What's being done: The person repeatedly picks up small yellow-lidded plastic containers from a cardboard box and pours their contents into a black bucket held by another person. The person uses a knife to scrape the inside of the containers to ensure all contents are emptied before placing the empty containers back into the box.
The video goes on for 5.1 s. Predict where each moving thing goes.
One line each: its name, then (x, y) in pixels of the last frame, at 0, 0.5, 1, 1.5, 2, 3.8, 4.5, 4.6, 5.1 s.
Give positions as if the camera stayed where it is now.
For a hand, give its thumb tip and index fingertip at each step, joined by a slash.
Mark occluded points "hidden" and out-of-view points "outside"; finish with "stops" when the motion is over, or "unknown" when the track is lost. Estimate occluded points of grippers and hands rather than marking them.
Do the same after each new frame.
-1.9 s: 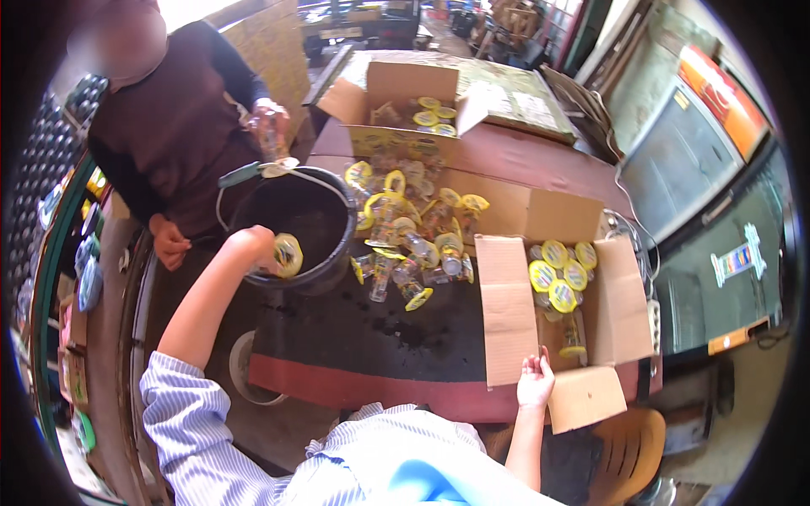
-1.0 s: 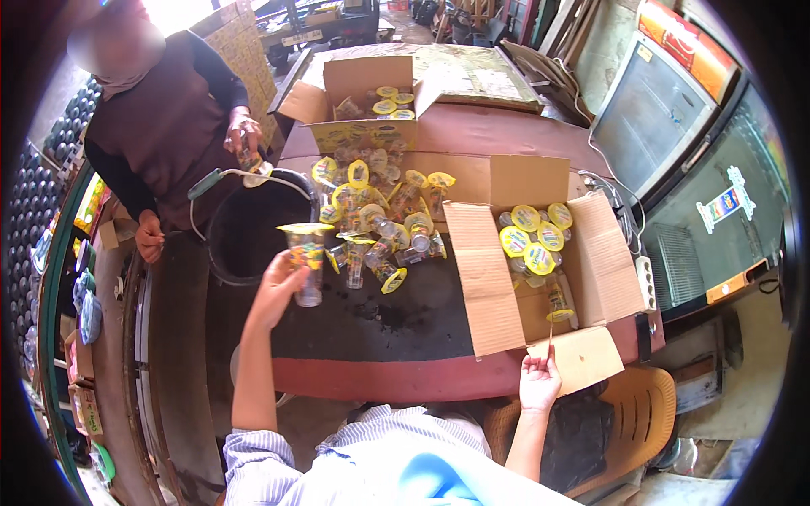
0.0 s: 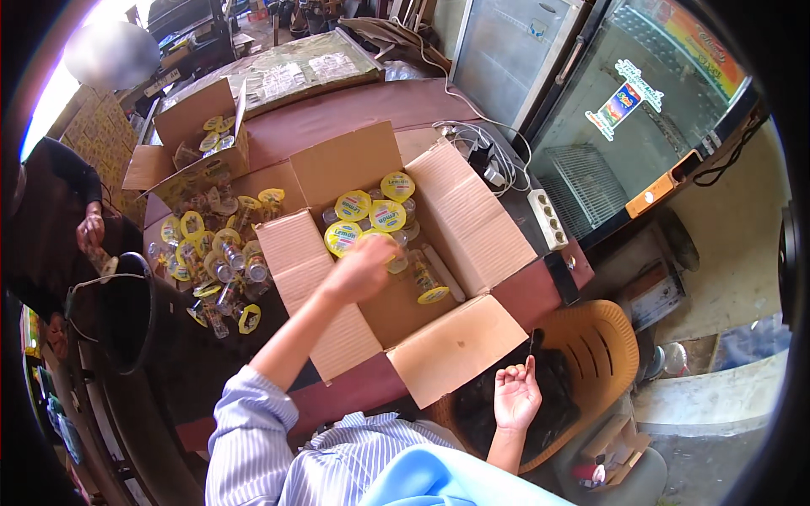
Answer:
flat metal knife blade: (530, 347) (520, 342) (509, 336) (331, 331) (242, 365) (103, 323) (103, 326) (104, 327) (110, 329)
clear cup with yellow lid: (427, 280) (429, 284) (360, 298) (128, 381) (116, 332) (123, 328) stops
left hand: (379, 270)/(396, 253) (424, 295)/(443, 277) (377, 324)/(355, 277) (144, 376)/(121, 371) (129, 328)/(109, 323) (134, 327)/(120, 316) stops
right hand: (532, 372)/(531, 357) (551, 394)/(550, 381) (512, 355)/(510, 339) (355, 351)/(347, 337) (258, 381)/(257, 362) (110, 318)/(105, 315) (112, 320)/(106, 320) (113, 320)/(108, 321) (120, 323)/(117, 323)

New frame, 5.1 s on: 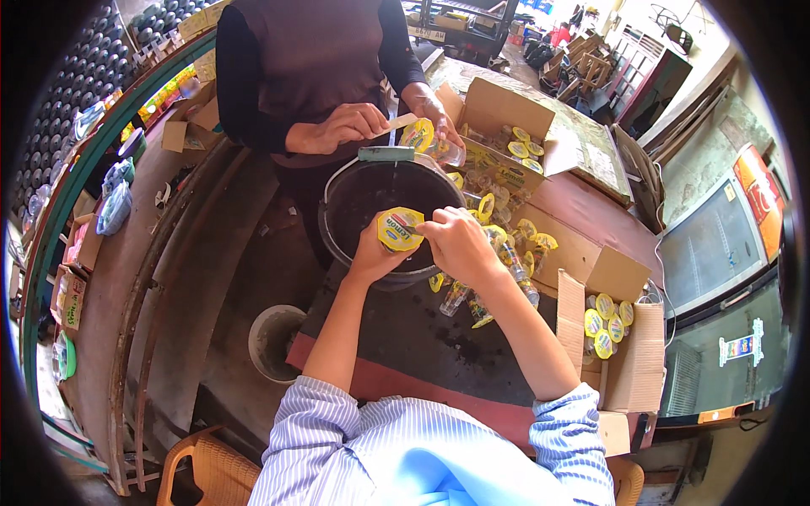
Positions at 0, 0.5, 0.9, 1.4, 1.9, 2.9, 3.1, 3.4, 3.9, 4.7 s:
flat metal knife blade: (406, 226) (426, 232) (410, 215) (403, 202) (400, 208) (397, 217) (398, 219) (397, 219) (403, 227) (583, 351)
left hand: (418, 245)/(405, 216) (419, 245)/(401, 216) (409, 238)/(385, 207) (405, 241)/(380, 214) stops
right hand: (435, 237)/(425, 231) (450, 231)/(439, 229) (437, 221)/(429, 214) (428, 212)/(420, 204) (424, 221)/(418, 211) (421, 232)/(410, 219) (423, 235)/(414, 222) (419, 235)/(412, 224) (430, 241)/(421, 232) (585, 365)/(585, 353)

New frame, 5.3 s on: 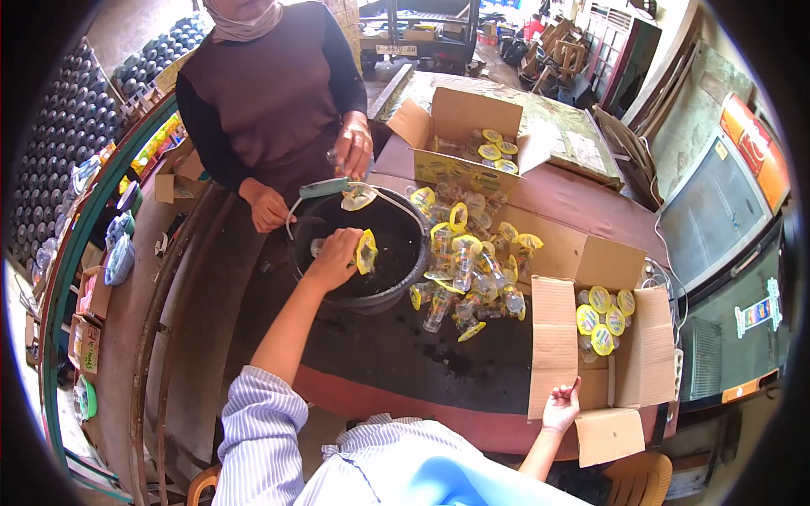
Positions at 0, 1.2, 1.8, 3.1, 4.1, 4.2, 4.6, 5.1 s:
flat metal knife blade: (573, 385) (613, 381) (615, 380) (512, 376) (556, 362) (553, 363) stops
clear cup with yellow lid: (347, 250) (347, 226) (342, 230) (353, 259) (348, 255) stops
left hand: (356, 263)/(362, 235) (357, 242)/(363, 239) (352, 251)/(352, 224) (367, 252)/(348, 256) (358, 272)/(333, 236) (352, 271)/(328, 249) (358, 246)/(335, 247) (357, 262)/(341, 234)
right hand: (577, 388)/(579, 376) (604, 393)/(607, 383) (603, 393)/(607, 382) (530, 379)/(528, 365) (567, 371)/(583, 361) (563, 370)/(581, 360) stops

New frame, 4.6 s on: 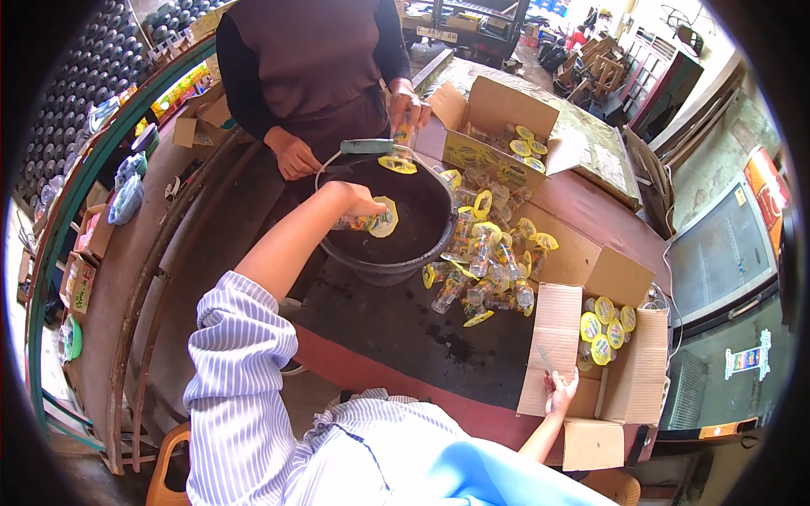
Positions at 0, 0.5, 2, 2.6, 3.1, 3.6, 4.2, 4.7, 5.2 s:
flat metal knife blade: (545, 361) (544, 362) (544, 364) (547, 361) (543, 361) (532, 359) (597, 392) (612, 425) (608, 427)
clear cup with yellow lid: (368, 218) (369, 219) (338, 244) (380, 246) (468, 290) (481, 226) hidden hidden hidden
left hand: (384, 213)/(359, 211) (380, 228)/(366, 198) (356, 243)/(339, 227) (378, 241)/(384, 230) (469, 298)/(464, 282) (491, 245)/(472, 205) (575, 305)/(589, 274) (588, 354)/(604, 343) (603, 367)/(614, 359)
right hand: (555, 373)/(576, 367) (556, 374)/(577, 367) (554, 372)/(574, 366) (557, 373)/(575, 368) (554, 372)/(572, 367) (546, 372)/(565, 364) (601, 407)/(602, 393) (613, 437)/(616, 424) (608, 438)/(610, 425)

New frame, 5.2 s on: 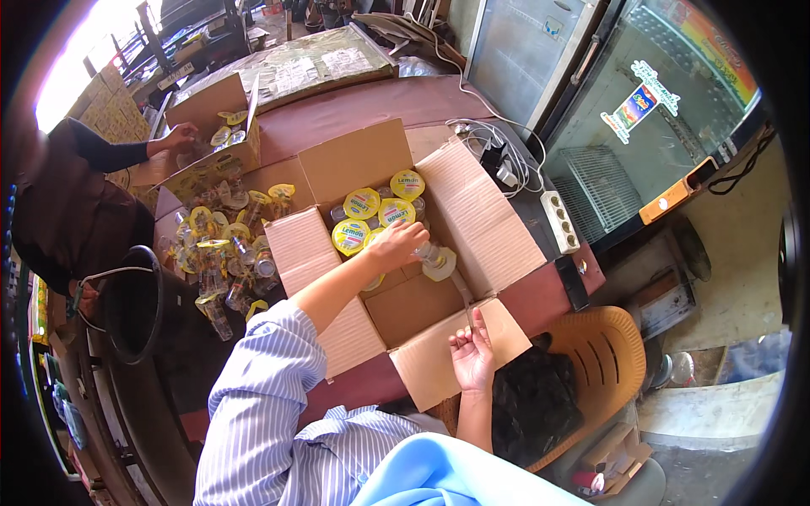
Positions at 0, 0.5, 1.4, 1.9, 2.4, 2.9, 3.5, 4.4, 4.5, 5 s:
flat metal knife blade: (470, 316) (452, 318) (222, 330) (114, 312) (106, 315) (105, 317) (108, 317) (116, 324) (116, 326) (101, 315)
clear cup with yellow lid: (383, 245) (312, 258) (119, 333) (129, 319) stops
clear cup with yellow lid: (433, 258) (412, 276) stops
left hand: (417, 255)/(423, 238) (289, 307)/(303, 263) (129, 337)/(124, 324) (141, 314)/(127, 309) stops
right hand: (477, 330)/(476, 309) (458, 327)/(457, 303) (241, 341)/(241, 331) (128, 311)/(118, 304) (112, 307)/(107, 305) (108, 309)/(106, 308) (111, 310)/(109, 308) (120, 317)/(121, 317) (122, 317)/(123, 319) (104, 304)/(101, 303)

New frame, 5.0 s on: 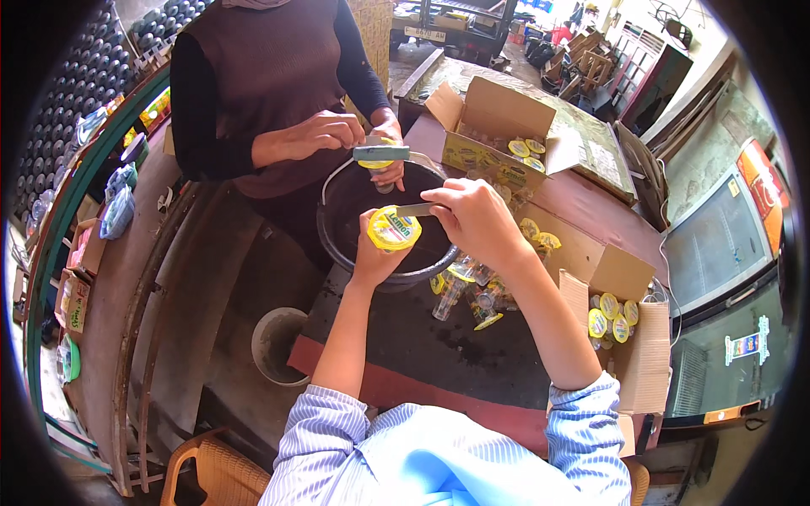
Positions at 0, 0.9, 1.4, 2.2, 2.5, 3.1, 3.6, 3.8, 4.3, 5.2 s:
flat metal knife blade: (415, 210) (401, 216) (401, 216) (400, 221) (403, 225) (405, 226) (445, 235) (525, 267) (594, 359) (587, 365)
clear cup with yellow lid: (394, 230) (399, 235) (398, 236) (399, 236) (398, 236) (399, 236) (399, 236) (398, 236) (388, 218) (362, 205)
left hand: (415, 239)/(389, 214) (415, 253)/(401, 219) (413, 254)/(402, 219) (412, 256)/(400, 219) (413, 253)/(400, 219) (416, 253)/(401, 221) (415, 254)/(402, 221) (413, 253)/(400, 221) (402, 234)/(391, 204) (369, 234)/(386, 205)
right hand: (440, 208)/(432, 202) (433, 214)/(424, 210) (430, 216)/(422, 212) (432, 220)/(423, 219) (436, 223)/(426, 222) (432, 228)/(427, 229) (476, 238)/(468, 235) (550, 279)/(548, 271) (594, 376)/(594, 369) (587, 383)/(587, 375)

